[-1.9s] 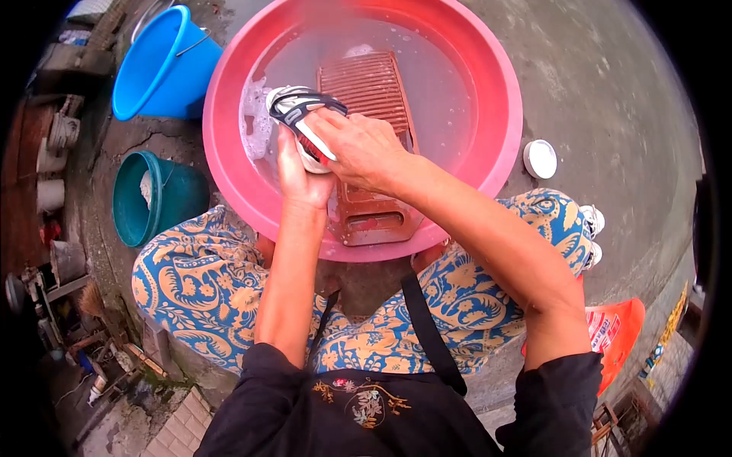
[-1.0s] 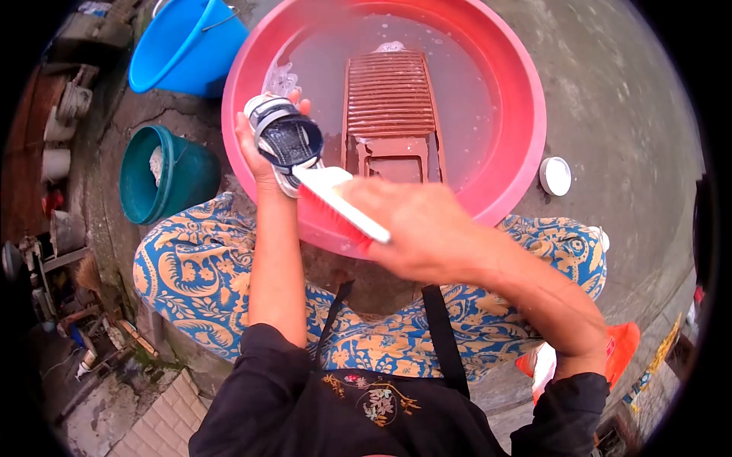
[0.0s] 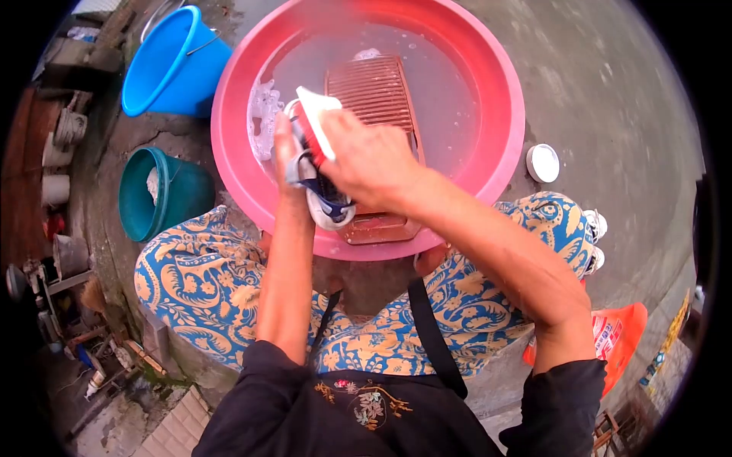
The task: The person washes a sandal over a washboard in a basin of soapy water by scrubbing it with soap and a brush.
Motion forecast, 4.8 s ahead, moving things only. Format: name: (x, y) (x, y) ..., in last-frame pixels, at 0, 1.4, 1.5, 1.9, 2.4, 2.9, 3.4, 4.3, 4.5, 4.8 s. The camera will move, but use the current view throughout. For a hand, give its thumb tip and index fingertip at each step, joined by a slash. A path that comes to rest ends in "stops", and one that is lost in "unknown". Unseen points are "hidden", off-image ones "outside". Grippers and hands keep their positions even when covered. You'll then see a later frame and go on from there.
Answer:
navy and white sandal: (313, 174) (292, 153) (293, 151) (288, 145) (295, 152) (302, 165) (320, 171) (313, 161) (311, 171) (331, 184)
white scrub brush with red bristles: (318, 123) (305, 199) (306, 197) (306, 181) (311, 189) (316, 170) (329, 161) (325, 172) (373, 78) (335, 132)
left hand: (274, 116)/(318, 103) (248, 132)/(295, 113) (258, 127)/(309, 116) (244, 127)/(294, 110) (265, 123)/(311, 120) (274, 128)/(319, 128) (288, 128)/(330, 132) (275, 127)/(325, 122) (270, 128)/(328, 116) (299, 122)/(339, 111)
right hand: (325, 166)/(330, 129) (329, 235)/(316, 191) (332, 227)/(316, 183) (332, 205)/(320, 170) (334, 214)/(323, 174) (332, 198)/(332, 170) (335, 193)/(338, 165) (340, 194)/(333, 173) (368, 118)/(358, 95) (345, 164)/(349, 129)

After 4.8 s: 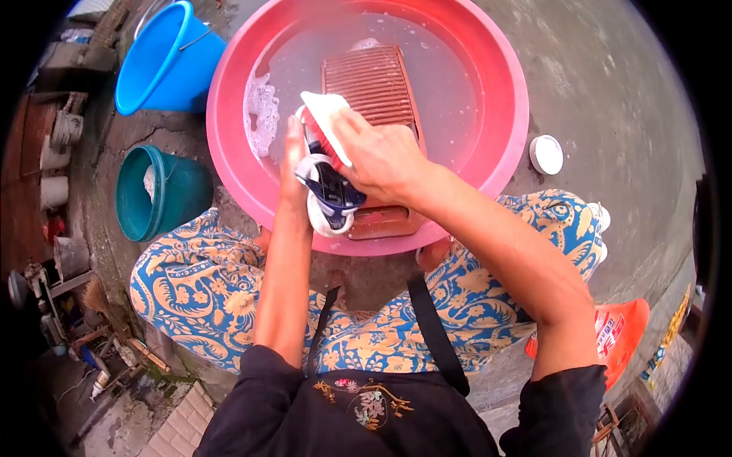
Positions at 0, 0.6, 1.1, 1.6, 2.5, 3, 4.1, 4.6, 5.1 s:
navy and white sandal: (325, 181) (350, 182) (329, 181) (336, 177) (315, 158) (269, 142) hidden (286, 82) (339, 66)
white scrub brush with red bristles: (327, 126) (352, 93) (330, 119) (343, 107) (337, 132) (389, 73) (424, 107) (450, 129) (450, 129)
left hand: (288, 116)/(330, 102) (314, 119)/(358, 115) (297, 123)/(346, 115) (305, 118)/(352, 113) (270, 123)/(308, 111) (238, 112)/(255, 113) (311, 131)/(309, 111) (294, 57)/(286, 35) (353, 24)/(353, 27)
right hand: (339, 160)/(342, 121) (351, 121)/(355, 97) (343, 151)/(349, 119) (352, 136)/(359, 106) (350, 175)/(349, 129) (408, 100)/(392, 58) (432, 129)/(427, 102) (436, 97)/(438, 81) (401, 119)/(394, 87)

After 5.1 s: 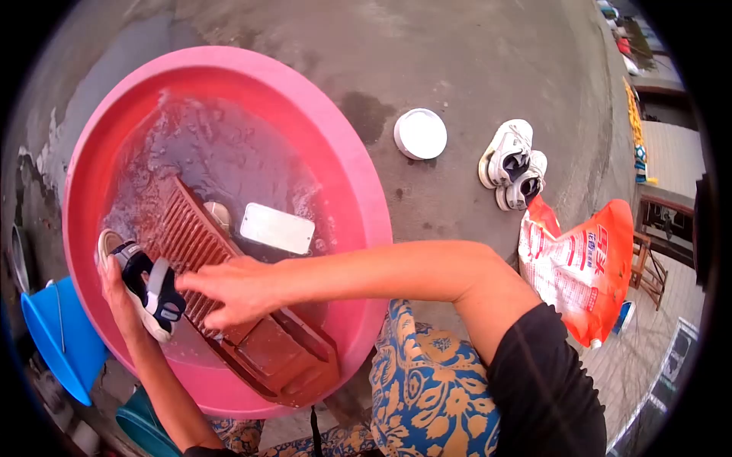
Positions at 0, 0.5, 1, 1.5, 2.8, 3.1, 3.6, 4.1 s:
navy and white sandal: (142, 283) (156, 192) (375, 50) stops
navy and white sandal: hidden hidden hidden hidden (158, 178) (176, 265) (180, 303) (182, 311)
white scrub brush with red bristles: (277, 228) (277, 228) (277, 228) (277, 228) (277, 228) (277, 228) (305, 250) (250, 223)
left hand: (106, 258)/(114, 238) (124, 253)/(138, 227) (193, 265)/(173, 250) (186, 263)/(171, 250) (140, 298)/(144, 279) (145, 272)/(172, 241) (146, 310)/(171, 272) (161, 317)/(172, 287)
right hand: (213, 323)/(184, 284) (181, 244)/(204, 233) (359, 57)/(371, 52) (231, 156)/(215, 133) (185, 202)/(177, 185) (207, 312)/(196, 308) (314, 254)/(281, 261) (252, 243)/(240, 208)

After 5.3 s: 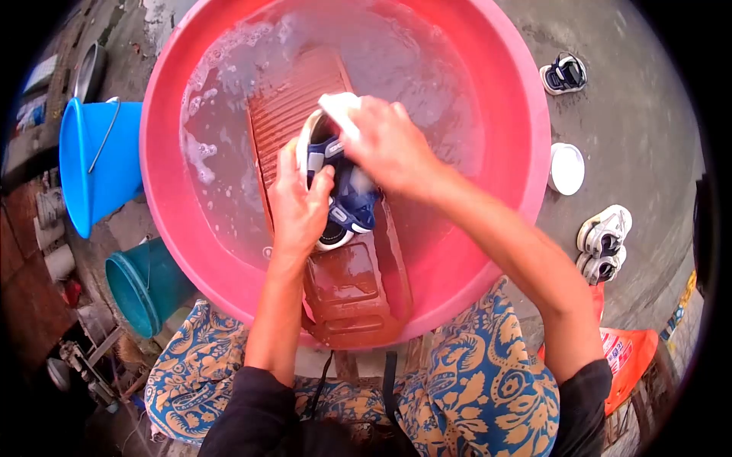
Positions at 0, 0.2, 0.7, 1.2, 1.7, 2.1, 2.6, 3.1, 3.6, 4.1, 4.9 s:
navy and white sandal: (335, 183) (332, 188) (335, 230) (322, 181) (319, 165) (259, 178) (258, 181) (284, 181) (295, 176) (298, 176) (255, 286)
white scrub brush with red bristles: (341, 117) (320, 104) (294, 130) (386, 107) (391, 124) (355, 212) (342, 263) stops
left hand: (328, 168)/(310, 136) (328, 165)/(310, 136) (317, 175)/(297, 148) (303, 166)/(267, 140) (345, 198)/(301, 156) (237, 198)/(251, 168) (224, 210)/(248, 166) (249, 208)/(277, 175) (295, 201)/(264, 158) (274, 188)/(265, 183) (253, 268)/(239, 252)
right hand: (346, 138)/(347, 124) (322, 152)/(319, 109) (301, 170)/(302, 136) (382, 106)/(381, 94) (391, 155)/(392, 121) (375, 242)/(365, 211) (478, 176)/(490, 129) (545, 187)/(566, 166) (549, 184)/(560, 174) (589, 139)/(563, 114) (263, 302)/(199, 275)

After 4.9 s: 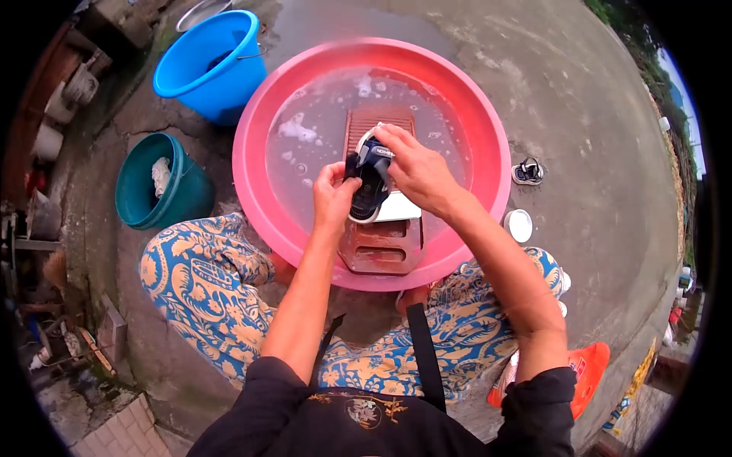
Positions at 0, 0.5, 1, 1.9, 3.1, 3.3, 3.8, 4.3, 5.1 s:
navy and white sandal: (368, 177) (367, 175) (358, 181) (329, 164) (384, 194) (382, 196) (391, 184) (386, 188) (386, 209)
white scrub brush with red bristles: (395, 207) (395, 207) (388, 207) (377, 208) (401, 127) (389, 129) (407, 120) (411, 123) (393, 136)
left hand: (356, 177)/(350, 166) (351, 179)/(347, 164) (325, 166)/(358, 154) (305, 160)/(338, 146) (395, 203)/(383, 157) (391, 204)/(380, 158) (395, 200)/(383, 166) (374, 173)/(393, 165) (364, 169)/(390, 169)
right hand: (397, 168)/(376, 136) (388, 170)/(382, 141) (369, 176)/(364, 144) (388, 234)/(375, 203) (392, 152)/(400, 127) (389, 146)/(395, 126) (399, 149)/(406, 120) (405, 146)/(413, 119) (385, 161)/(392, 139)

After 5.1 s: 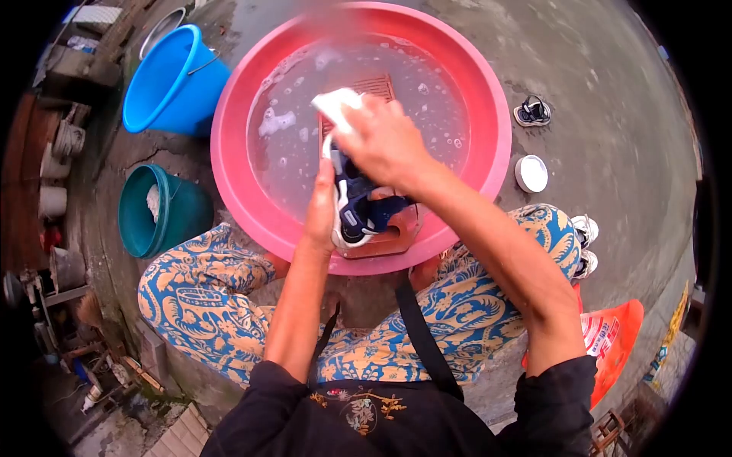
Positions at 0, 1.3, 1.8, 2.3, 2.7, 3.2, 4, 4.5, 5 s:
navy and white sandal: (355, 192) (345, 197) (296, 165) (314, 174) (317, 176) (353, 193) (353, 189) (354, 183) (319, 182)
white scrub brush with red bristles: (339, 111) (331, 121) (327, 129) (338, 127) (332, 120) (342, 114) (346, 114) (356, 102) (306, 117)
left hand: (316, 156)/(352, 145) (341, 171)/(341, 153) (253, 158)/(301, 130) (277, 160)/(321, 139) (282, 157)/(321, 136) (325, 157)/(352, 144) (361, 191)/(359, 163) (327, 162)/(363, 149) (286, 151)/(320, 137)
right hand: (332, 143)/(341, 113) (340, 146)/(343, 114) (332, 157)/(335, 120) (340, 141)/(340, 117) (335, 149)/(336, 116) (339, 147)/(345, 116) (345, 143)/(348, 119) (351, 129)/(352, 107) (318, 168)/(311, 128)

